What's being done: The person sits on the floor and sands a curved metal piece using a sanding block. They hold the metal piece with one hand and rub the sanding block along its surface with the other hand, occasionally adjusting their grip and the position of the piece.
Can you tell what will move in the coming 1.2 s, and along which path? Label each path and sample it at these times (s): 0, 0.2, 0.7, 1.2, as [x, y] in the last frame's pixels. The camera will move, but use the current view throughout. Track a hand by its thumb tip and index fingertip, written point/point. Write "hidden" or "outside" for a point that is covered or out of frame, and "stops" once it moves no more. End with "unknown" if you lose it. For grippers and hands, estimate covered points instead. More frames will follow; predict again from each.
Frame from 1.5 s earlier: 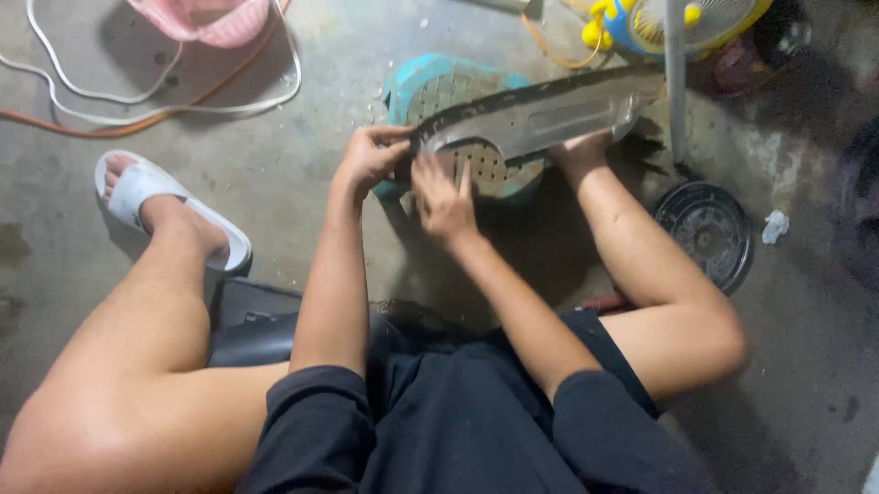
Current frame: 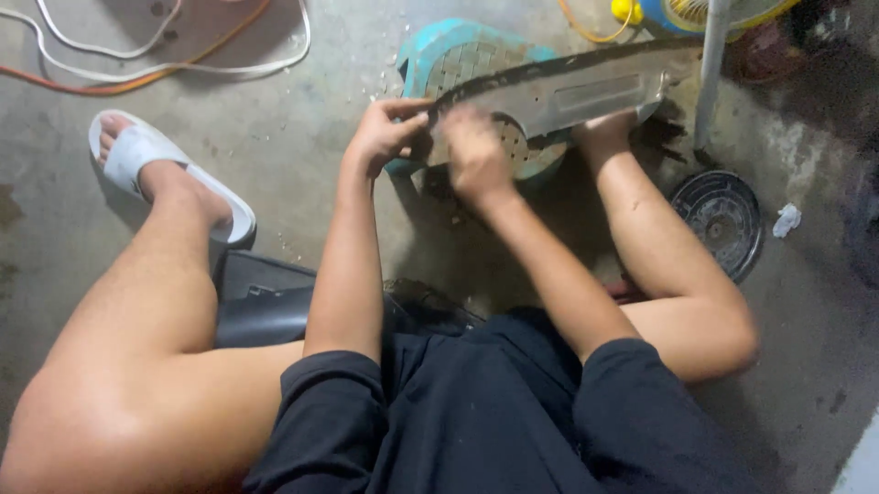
long curved metal chain guard: [556, 96] [554, 92] [556, 74] [561, 71]
right hand: [453, 142]/[451, 115] [445, 144]/[449, 112] [471, 118]/[470, 94] [486, 152]/[467, 124]

